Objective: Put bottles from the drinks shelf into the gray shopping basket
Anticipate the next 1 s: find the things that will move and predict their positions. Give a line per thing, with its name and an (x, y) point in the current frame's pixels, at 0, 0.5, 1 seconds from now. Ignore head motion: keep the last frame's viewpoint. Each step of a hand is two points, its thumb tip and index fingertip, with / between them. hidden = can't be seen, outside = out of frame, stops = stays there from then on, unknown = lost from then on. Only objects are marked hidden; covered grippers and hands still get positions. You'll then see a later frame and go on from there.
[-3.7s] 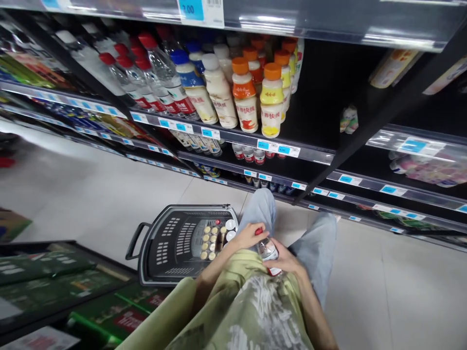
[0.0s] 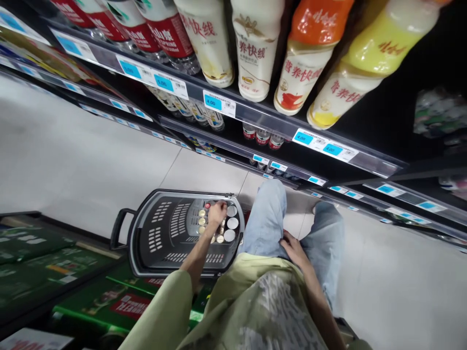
left hand: (224, 205)/(226, 204) (268, 159)/(272, 146) unknown

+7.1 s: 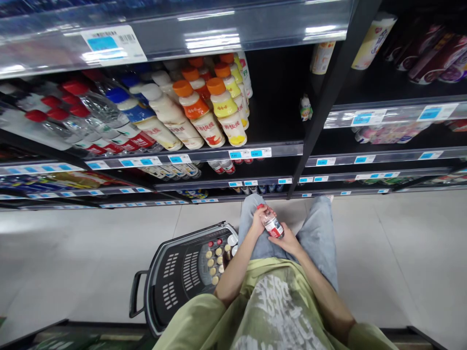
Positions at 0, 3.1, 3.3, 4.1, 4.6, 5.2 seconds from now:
red-capped clear water bottle: (271, 223) (201, 278) (201, 286) (208, 280) (206, 283) (205, 286)
left hand: (268, 207)/(267, 208) (201, 271)/(200, 276) (198, 281)/(196, 283) (209, 283)/(208, 281) unknown
right hand: (269, 238)/(275, 228) (275, 237)/(278, 237) (274, 236)/(278, 236) (277, 241)/(280, 242) (285, 227)/(292, 226) (304, 221)/(307, 221)

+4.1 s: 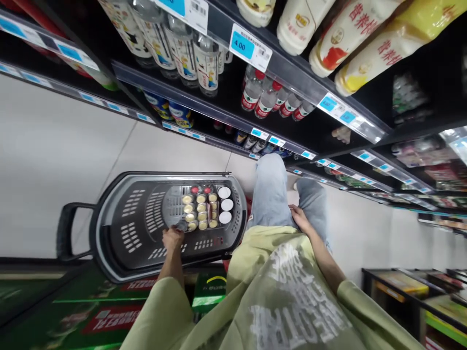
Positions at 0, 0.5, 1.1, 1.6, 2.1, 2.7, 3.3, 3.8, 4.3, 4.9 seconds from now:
red-capped clear water bottle: (266, 101) (266, 101) (266, 101) (265, 106) (269, 108) (282, 134) (314, 209) (300, 202) (305, 195) (301, 196)
right hand: (288, 208)/(287, 209) (306, 199)/(305, 199) (316, 197)/(314, 198) (316, 197)/(311, 198) (322, 197)/(315, 197) (321, 198)/(316, 196) (304, 215)/(311, 197) (301, 215)/(305, 201) (316, 207)/(315, 195) (317, 196)/(305, 204)

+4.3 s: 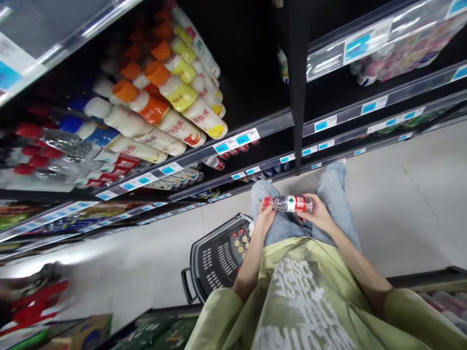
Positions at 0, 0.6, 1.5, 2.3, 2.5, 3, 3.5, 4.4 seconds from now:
left hand: (273, 204)/(269, 197) (273, 203)/(271, 197) (276, 204)/(271, 197) (274, 203)/(269, 198) (273, 203)/(268, 198) (271, 206)/(267, 195) (272, 205)/(270, 197) (278, 197)/(276, 205)
right hand: (297, 213)/(302, 197) (301, 197)/(302, 208) (299, 203)/(302, 197) (297, 213)/(301, 199) (298, 207)/(302, 194) (307, 196)/(302, 208) (294, 219)/(298, 201) (301, 201)/(303, 206)

